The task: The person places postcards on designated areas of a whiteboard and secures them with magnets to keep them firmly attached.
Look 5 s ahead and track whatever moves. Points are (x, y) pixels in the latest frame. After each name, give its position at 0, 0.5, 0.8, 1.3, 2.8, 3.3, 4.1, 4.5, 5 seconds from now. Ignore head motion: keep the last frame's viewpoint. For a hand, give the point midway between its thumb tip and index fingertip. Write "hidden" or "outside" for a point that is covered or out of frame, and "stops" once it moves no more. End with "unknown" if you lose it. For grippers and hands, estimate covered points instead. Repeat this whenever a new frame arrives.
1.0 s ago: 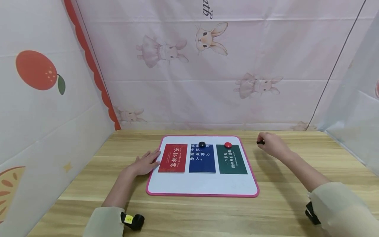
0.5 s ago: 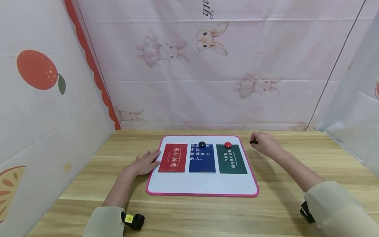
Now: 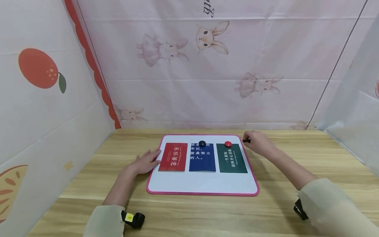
black round magnet: (246, 140) (239, 138) (235, 137) (227, 135) (211, 137) (206, 133) (198, 140) (193, 141) (190, 140)
right hand: (241, 142) (234, 139) (230, 139) (221, 138) (206, 139) (201, 135) (193, 142) (189, 143) (186, 142)

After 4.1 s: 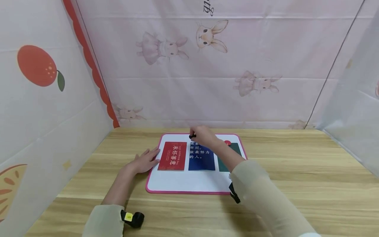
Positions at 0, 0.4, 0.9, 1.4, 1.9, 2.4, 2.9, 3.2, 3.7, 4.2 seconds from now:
black round magnet: (192, 136) (188, 137) (186, 135) (183, 137) (179, 141) (177, 142) (176, 142) (177, 142) (177, 143) (177, 145)
right hand: (188, 138) (184, 139) (182, 138) (179, 139) (175, 142) (172, 144) (172, 145) (172, 144) (172, 146) (179, 141)

